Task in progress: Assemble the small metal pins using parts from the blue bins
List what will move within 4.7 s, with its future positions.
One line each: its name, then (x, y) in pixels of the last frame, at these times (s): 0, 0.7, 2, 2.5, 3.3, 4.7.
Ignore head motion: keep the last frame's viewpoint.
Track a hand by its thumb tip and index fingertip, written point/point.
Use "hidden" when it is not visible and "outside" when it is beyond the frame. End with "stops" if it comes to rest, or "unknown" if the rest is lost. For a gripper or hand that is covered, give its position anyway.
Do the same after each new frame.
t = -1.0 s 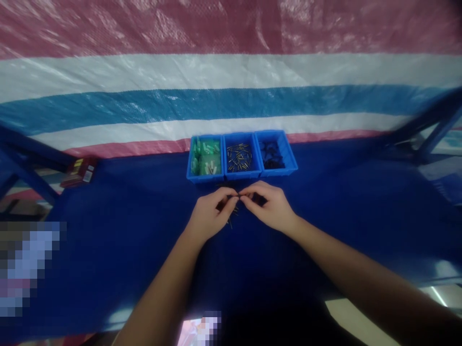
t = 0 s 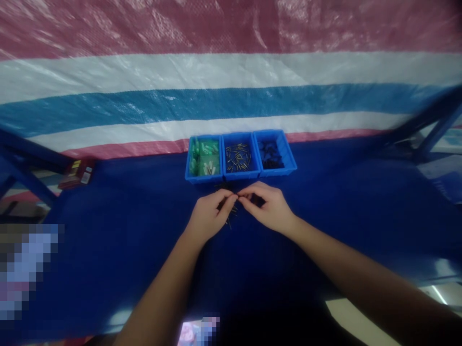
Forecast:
small metal pin: (239, 195) (240, 194) (239, 195) (239, 196) (260, 170) hidden
left hand: (234, 199)/(235, 200) (236, 202)/(238, 196) (234, 199)/(235, 195) (238, 202)/(239, 195) (232, 196)/(237, 194) (378, 228)/(345, 234)
right hand: (243, 199)/(239, 198) (242, 197)/(239, 196) (240, 196)/(241, 194) (239, 197)/(242, 199) (264, 173)/(263, 171) (172, 239)/(182, 234)

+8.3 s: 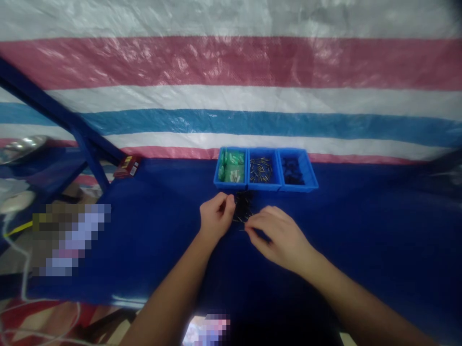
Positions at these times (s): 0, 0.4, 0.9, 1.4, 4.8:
small metal pin: hidden hidden (242, 231) (253, 211) hidden
left hand: (232, 197)/(228, 212) (231, 195)/(229, 208) (233, 195)/(230, 208) (246, 206)/(246, 206) (251, 207)/(250, 207)
right hand: (249, 235)/(244, 230) (251, 233)/(244, 232) (250, 235)/(241, 232) (259, 217)/(254, 214) unknown

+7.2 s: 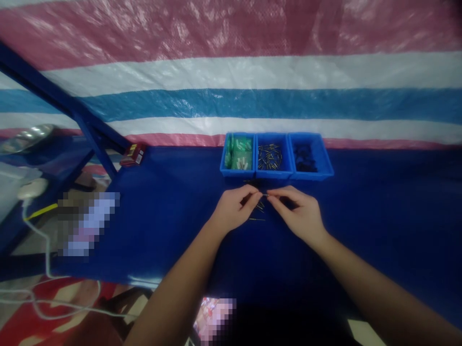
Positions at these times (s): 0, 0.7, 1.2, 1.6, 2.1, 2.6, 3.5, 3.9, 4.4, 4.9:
left hand: (260, 196)/(259, 198) (261, 197)/(260, 196) (262, 198)/(261, 198) (263, 198)/(264, 196) (263, 197)/(265, 195) (264, 198)/(262, 200) (263, 198)/(266, 195) (263, 197)/(261, 202) (264, 198)/(264, 195) (268, 203)/(264, 204)

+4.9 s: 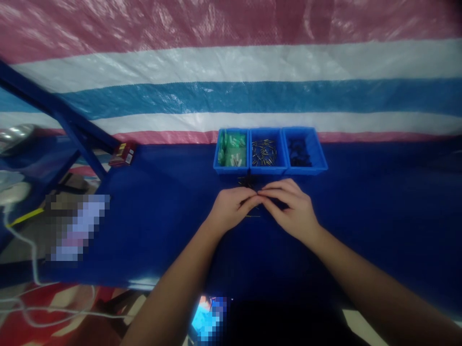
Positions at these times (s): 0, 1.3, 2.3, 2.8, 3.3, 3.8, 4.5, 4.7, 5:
small metal pin: (258, 193) (268, 181) hidden hidden hidden hidden hidden hidden hidden
small black plastic sleeve: (256, 193) (273, 182) hidden hidden hidden hidden hidden hidden hidden
small metal pin: hidden hidden (255, 201) (255, 201) (262, 194) stops
left hand: (263, 199)/(259, 201) (255, 193)/(255, 198) (247, 186)/(248, 190) (248, 187)/(250, 191) (252, 189)/(252, 191) (255, 193)/(255, 191) stops
right hand: (264, 197)/(258, 194) (274, 178)/(271, 188) (261, 205)/(254, 197) (261, 204)/(254, 199) (267, 196)/(260, 192) (269, 196)/(261, 190) (265, 197)/(265, 193) (266, 196)/(264, 191) (266, 194)/(261, 190)

